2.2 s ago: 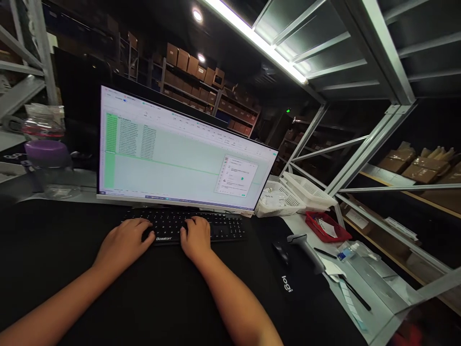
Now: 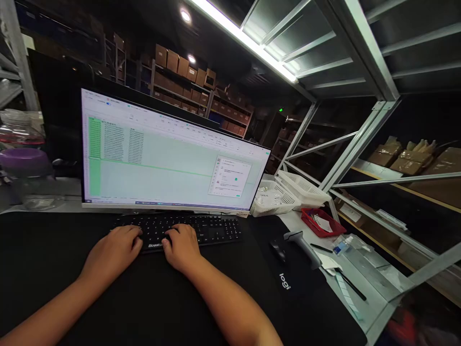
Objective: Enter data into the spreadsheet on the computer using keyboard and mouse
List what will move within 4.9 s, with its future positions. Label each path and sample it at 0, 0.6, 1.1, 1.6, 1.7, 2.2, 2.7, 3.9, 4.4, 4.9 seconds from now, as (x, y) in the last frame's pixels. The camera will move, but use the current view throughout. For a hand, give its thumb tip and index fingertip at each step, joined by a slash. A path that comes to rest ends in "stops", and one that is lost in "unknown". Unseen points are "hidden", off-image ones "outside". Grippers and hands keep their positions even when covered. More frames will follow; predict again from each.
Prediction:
left hand: (139, 236)/(140, 234) (138, 236)/(140, 234) (138, 236)/(141, 235) (137, 237)/(140, 237) (132, 238)/(140, 237) (121, 237)/(133, 236) (126, 237)/(135, 234) (142, 239)/(146, 234) (147, 240)/(150, 232) (155, 242)/(153, 230)
right hand: (161, 241)/(164, 234) (162, 243)/(163, 234) (161, 244)/(161, 230) (165, 241)/(166, 232) (169, 240)/(169, 231) (172, 239)/(170, 227) (167, 240)/(166, 230) (169, 240)/(166, 232) (168, 238)/(167, 233) (165, 239)/(168, 228)

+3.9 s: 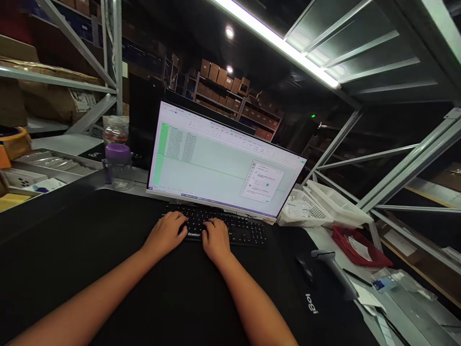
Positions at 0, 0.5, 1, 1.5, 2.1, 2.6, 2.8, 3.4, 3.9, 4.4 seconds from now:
left hand: (184, 226)/(187, 222) (188, 227)/(189, 221) (193, 230)/(192, 219) (191, 230)/(191, 218) (169, 219)/(177, 203) (174, 221)/(186, 216) (178, 225)/(190, 223) (180, 223)/(187, 223) (182, 223)/(187, 223) (183, 222)/(186, 216)
right hand: (204, 232)/(202, 224) (203, 229)/(202, 225) (201, 229)/(204, 220) (203, 232)/(202, 221) (204, 233)/(201, 224) (204, 233)/(202, 223) (202, 233)/(202, 222) (212, 226)/(215, 219) (227, 220)/(227, 219) (208, 228)/(215, 219)

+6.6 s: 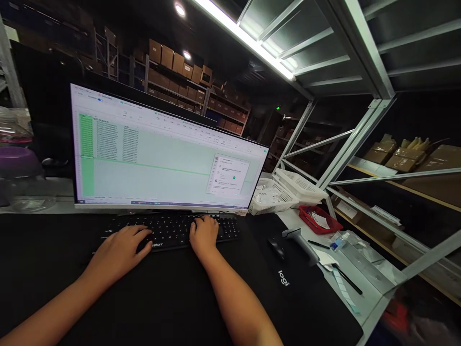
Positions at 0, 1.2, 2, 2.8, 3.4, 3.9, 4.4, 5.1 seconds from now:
left hand: (150, 241)/(150, 232) (131, 237)/(135, 227) (116, 237)/(122, 230) (150, 242)/(151, 234) (148, 241)/(150, 235) (147, 241)/(151, 235) (123, 240)/(137, 232) (133, 238)/(138, 236)
right hand: (193, 223)/(194, 220) (171, 237)/(168, 229) (165, 240)/(166, 229) (160, 241)/(163, 229) (163, 241)/(161, 233) (167, 239)/(165, 232) (170, 239)/(165, 235) (164, 240)/(162, 235)

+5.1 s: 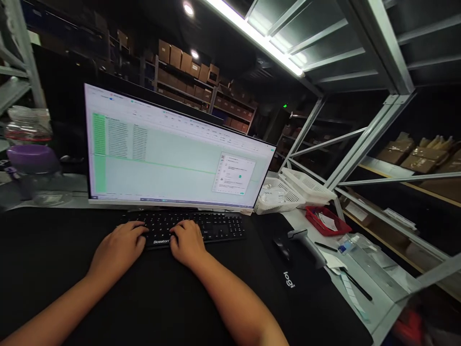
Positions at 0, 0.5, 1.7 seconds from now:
left hand: (141, 234)/(146, 232) (153, 235)/(149, 229) (145, 232)/(146, 229)
right hand: (171, 237)/(169, 232) (170, 236)/(169, 230) (165, 236)/(172, 221)

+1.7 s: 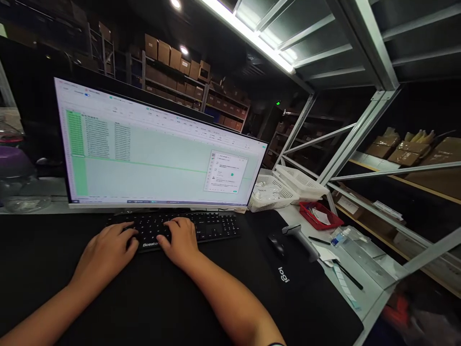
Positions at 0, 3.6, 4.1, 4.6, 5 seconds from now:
left hand: (134, 236)/(136, 232) (144, 239)/(149, 245) unknown
right hand: (156, 239)/(163, 223) (209, 249)/(202, 236) (209, 256)/(203, 245) stops

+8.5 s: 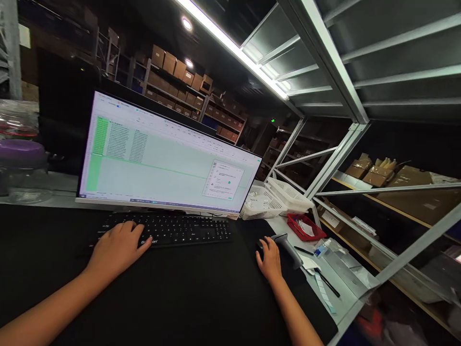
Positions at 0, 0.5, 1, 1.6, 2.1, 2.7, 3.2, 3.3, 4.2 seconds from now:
left hand: (148, 235)/(139, 234) (135, 237)/(139, 233) (146, 239)/(143, 227) (148, 239)/(143, 226) (147, 237)/(136, 222) (152, 237)/(142, 226) (149, 234)/(138, 225) stops
right hand: (258, 251)/(257, 240) (161, 237)/(163, 227) (154, 236)/(161, 225) (188, 224)/(191, 220) (186, 226)/(188, 221) (184, 226)/(186, 221) (172, 230)/(176, 224) (170, 232)/(174, 226) (256, 246)/(257, 238)

